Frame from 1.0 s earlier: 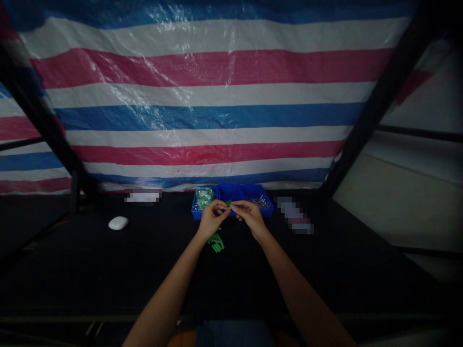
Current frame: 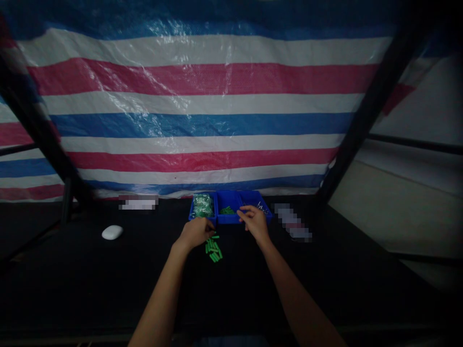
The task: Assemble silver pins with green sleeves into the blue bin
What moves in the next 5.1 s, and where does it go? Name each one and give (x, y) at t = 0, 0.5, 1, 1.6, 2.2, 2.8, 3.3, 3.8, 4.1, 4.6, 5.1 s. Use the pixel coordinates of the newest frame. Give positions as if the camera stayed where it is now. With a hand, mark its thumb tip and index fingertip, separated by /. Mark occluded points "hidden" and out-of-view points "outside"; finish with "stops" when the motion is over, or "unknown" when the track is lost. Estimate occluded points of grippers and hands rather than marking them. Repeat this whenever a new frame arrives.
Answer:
green sleeve: (237, 212) (231, 213) (222, 219) (225, 214) (226, 214) (226, 215) (226, 214) (228, 214) (228, 213) (231, 210) (230, 214)
left hand: (214, 233)/(215, 230) (215, 234)/(218, 233) (197, 209)/(196, 205) (158, 213)/(149, 207) (158, 212)/(145, 203) (147, 209)/(128, 204) (151, 204)/(129, 205) (151, 205)/(128, 203) (154, 206)/(136, 197) (230, 208)/(231, 207) (230, 212)/(230, 212)
right hand: (238, 211)/(240, 210) (233, 214)/(233, 215) (226, 222)/(225, 220) (229, 216)/(228, 215) (230, 216)/(229, 215) (230, 215)/(229, 215) (230, 215)/(229, 215) (231, 214)/(230, 214) (231, 214)/(230, 214) (232, 214)/(230, 211) (229, 218)/(228, 217)

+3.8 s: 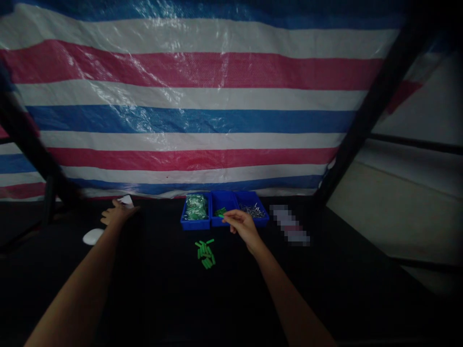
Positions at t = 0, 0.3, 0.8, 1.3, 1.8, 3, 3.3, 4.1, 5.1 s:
pink smartphone: (125, 202) (127, 207) (120, 212) stops
green sleeve: (210, 241) (210, 241) (210, 241) (210, 241) (210, 241) (210, 241) (210, 241) (210, 241) (220, 228)
left hand: (141, 206)/(116, 204) (144, 208)/(124, 197) (224, 211)/(225, 210) (223, 216)/(224, 215) (229, 221)/(228, 217) (221, 217)/(223, 214) (222, 217)/(224, 214) (213, 234)/(215, 233) (227, 234)/(227, 233)

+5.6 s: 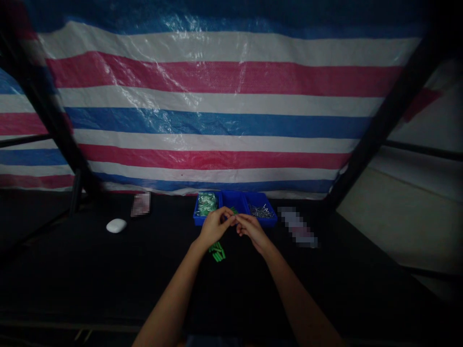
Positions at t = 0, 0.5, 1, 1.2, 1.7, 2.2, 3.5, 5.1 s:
left hand: (235, 217)/(235, 217) (235, 216)/(235, 217) (236, 222)/(231, 214) (235, 221)/(230, 213) (232, 221)/(230, 210) (229, 216)/(228, 207) (234, 221)/(234, 218) (162, 209)/(144, 205)

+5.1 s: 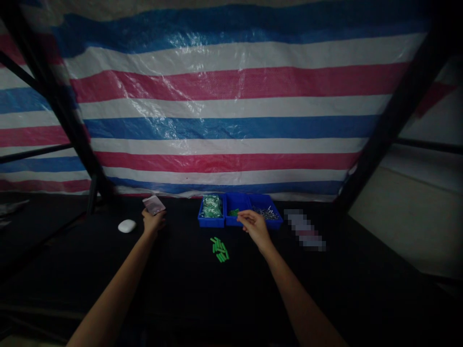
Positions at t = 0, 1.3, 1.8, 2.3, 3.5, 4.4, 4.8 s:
green sleeve: hidden (216, 239) (217, 237) (229, 217) stops
left hand: (169, 211)/(152, 207) (200, 203)/(194, 197) (205, 203)/(203, 199) (227, 215)/(228, 215) (233, 221)/(230, 217) (230, 218)/(227, 212) (231, 218)/(227, 212)
right hand: (239, 217)/(238, 215) (221, 241)/(219, 236) (220, 239)/(219, 236) (230, 219)/(230, 218) (238, 215)/(234, 213) (230, 222)/(234, 218) (230, 221)/(234, 217)

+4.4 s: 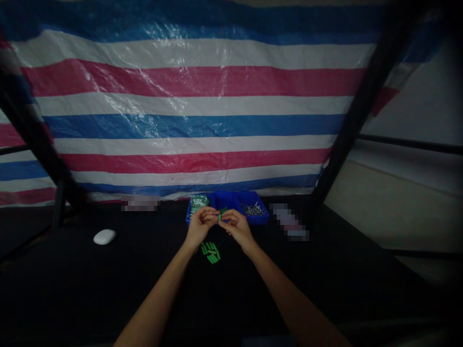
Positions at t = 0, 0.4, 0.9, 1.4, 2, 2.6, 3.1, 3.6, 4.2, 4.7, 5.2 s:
green sleeve: (220, 217) (221, 216) (229, 211) (231, 211) hidden hidden hidden hidden hidden hidden hidden
green sleeve: hidden hidden hidden hidden hidden hidden hidden hidden (212, 245) (219, 229) (225, 214)
left hand: (219, 218)/(216, 213) (220, 218)/(216, 212) (210, 211)/(207, 206) (188, 205)/(185, 202) (136, 211)/(146, 200) (129, 210)/(141, 199) (124, 213)/(136, 200) unknown
right hand: (219, 222)/(223, 218) (219, 221)/(223, 217) (230, 213)/(232, 209) (233, 211)/(233, 209) (225, 218)/(225, 215) (216, 254)/(214, 243) (216, 251)/(213, 243) (217, 250)/(214, 243) (216, 249)/(213, 242) (219, 233)/(219, 229) (227, 219)/(225, 214)

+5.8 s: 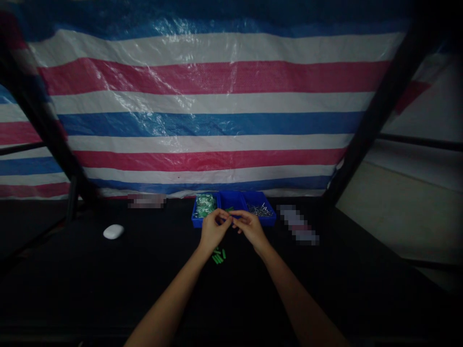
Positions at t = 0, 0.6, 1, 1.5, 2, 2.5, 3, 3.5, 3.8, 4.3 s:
green sleeve: (231, 217) (232, 216) (232, 216) (229, 216) (230, 216) (237, 214) (241, 212) hidden hidden hidden
left hand: (231, 218)/(230, 218) (231, 223)/(230, 221) (230, 221)/(230, 218) (228, 215)/(227, 210) (229, 215)/(228, 210) (222, 211)/(223, 207) stops
right hand: (233, 219)/(230, 214) (235, 216)/(234, 212) (235, 217)/(233, 212) (230, 222)/(230, 215) (231, 221)/(232, 215) (241, 213)/(241, 212) (245, 211)/(247, 211) (226, 239)/(224, 233) (226, 259)/(223, 245) (224, 250)/(222, 244)

